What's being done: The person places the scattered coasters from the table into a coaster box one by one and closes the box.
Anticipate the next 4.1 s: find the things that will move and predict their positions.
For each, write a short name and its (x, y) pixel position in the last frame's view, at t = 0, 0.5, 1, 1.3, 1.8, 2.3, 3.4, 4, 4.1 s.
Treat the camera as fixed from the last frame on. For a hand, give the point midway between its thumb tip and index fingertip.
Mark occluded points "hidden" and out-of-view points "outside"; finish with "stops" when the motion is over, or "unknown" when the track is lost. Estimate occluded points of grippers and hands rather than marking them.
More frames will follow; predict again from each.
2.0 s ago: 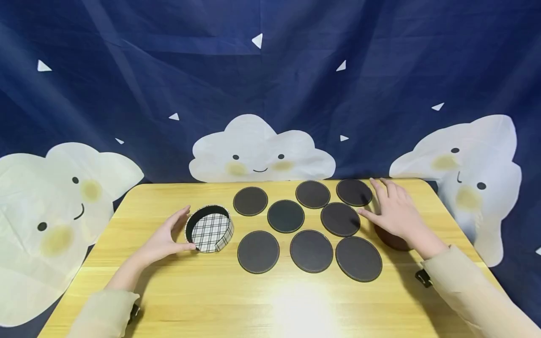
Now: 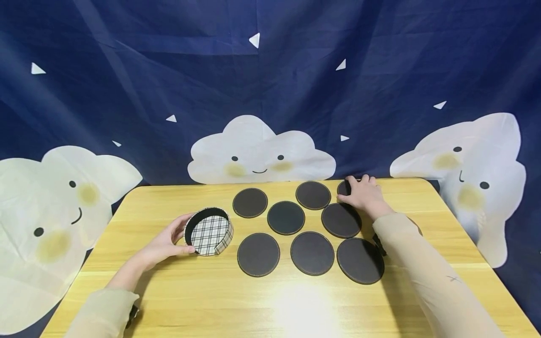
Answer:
dark brown round coaster: (354, 192) (352, 190) (336, 188) (319, 189) (287, 196) (256, 206) (213, 221) (209, 227) (208, 227)
right hand: (342, 188) (340, 186) (323, 186) (305, 187) (272, 196) (241, 209) (199, 229) (193, 235) (192, 235)

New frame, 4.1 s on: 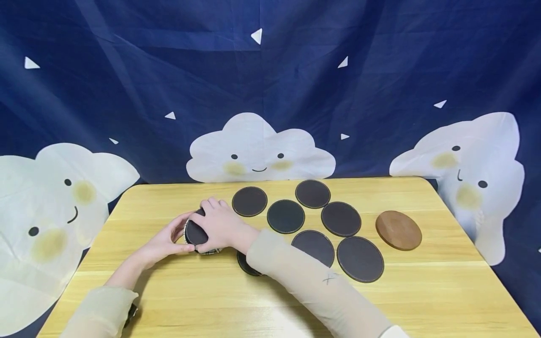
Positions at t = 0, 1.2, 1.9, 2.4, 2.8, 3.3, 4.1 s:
right hand: (191, 235) (194, 232) (207, 212) (226, 196) (232, 200) (233, 205) (236, 207)

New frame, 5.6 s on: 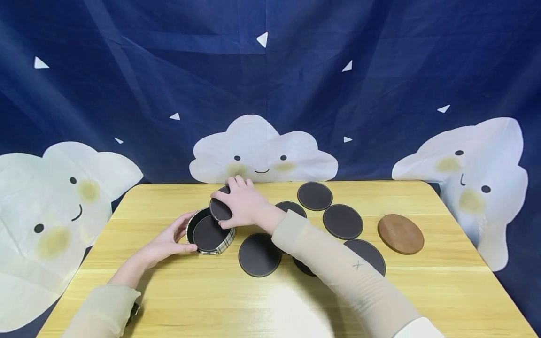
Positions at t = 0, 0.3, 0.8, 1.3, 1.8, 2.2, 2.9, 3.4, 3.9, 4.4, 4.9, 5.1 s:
dark brown round coaster: (229, 203) (221, 211) (210, 222) (208, 225) (207, 226) (208, 227) (209, 229) stops
right hand: (213, 210) (204, 220) (194, 231) (193, 235) (192, 236) (193, 237) (194, 237) (197, 236) (205, 245) (220, 258) (238, 268) (240, 266)

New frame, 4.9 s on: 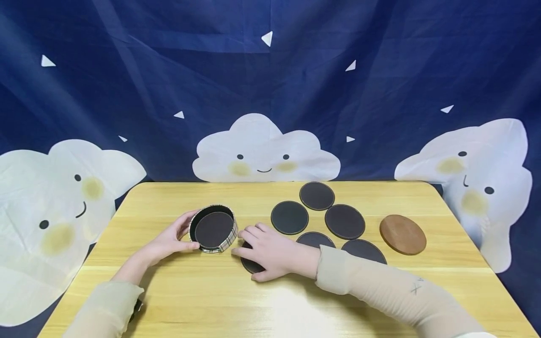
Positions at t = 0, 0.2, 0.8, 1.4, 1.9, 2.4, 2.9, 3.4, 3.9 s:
dark brown round coaster: (261, 253) (261, 253) (261, 253) (262, 252) (262, 240) (252, 225) (239, 217) (224, 217) (216, 220)
right hand: (240, 266) (242, 265) (243, 264) (244, 263) (244, 250) (235, 235) (221, 226) (205, 224) (199, 229)

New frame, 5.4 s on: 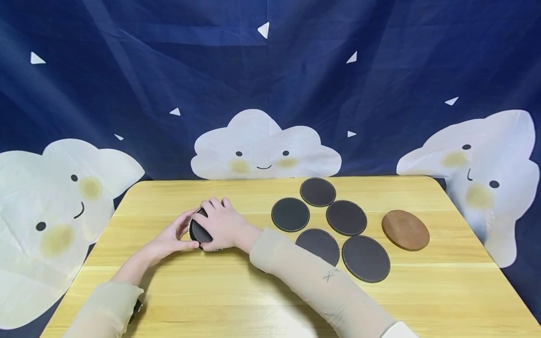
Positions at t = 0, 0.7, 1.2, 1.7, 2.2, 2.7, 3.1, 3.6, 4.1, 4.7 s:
right hand: (194, 233) (199, 230) (214, 224) (232, 224) (256, 222) (273, 217) (275, 219) (275, 219) (275, 219) (268, 212)

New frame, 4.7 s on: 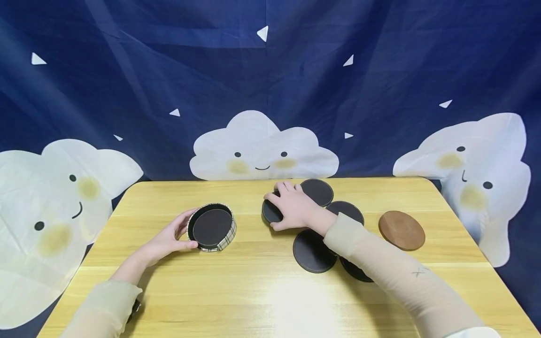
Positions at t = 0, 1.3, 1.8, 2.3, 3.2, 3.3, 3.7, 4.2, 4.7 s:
dark green round coaster: (281, 208) (236, 211) (221, 215) (215, 218) (210, 224) stops
right hand: (266, 212) (221, 219) (206, 224) (199, 227) (194, 233) (195, 234) (195, 234) (200, 232) (207, 232)

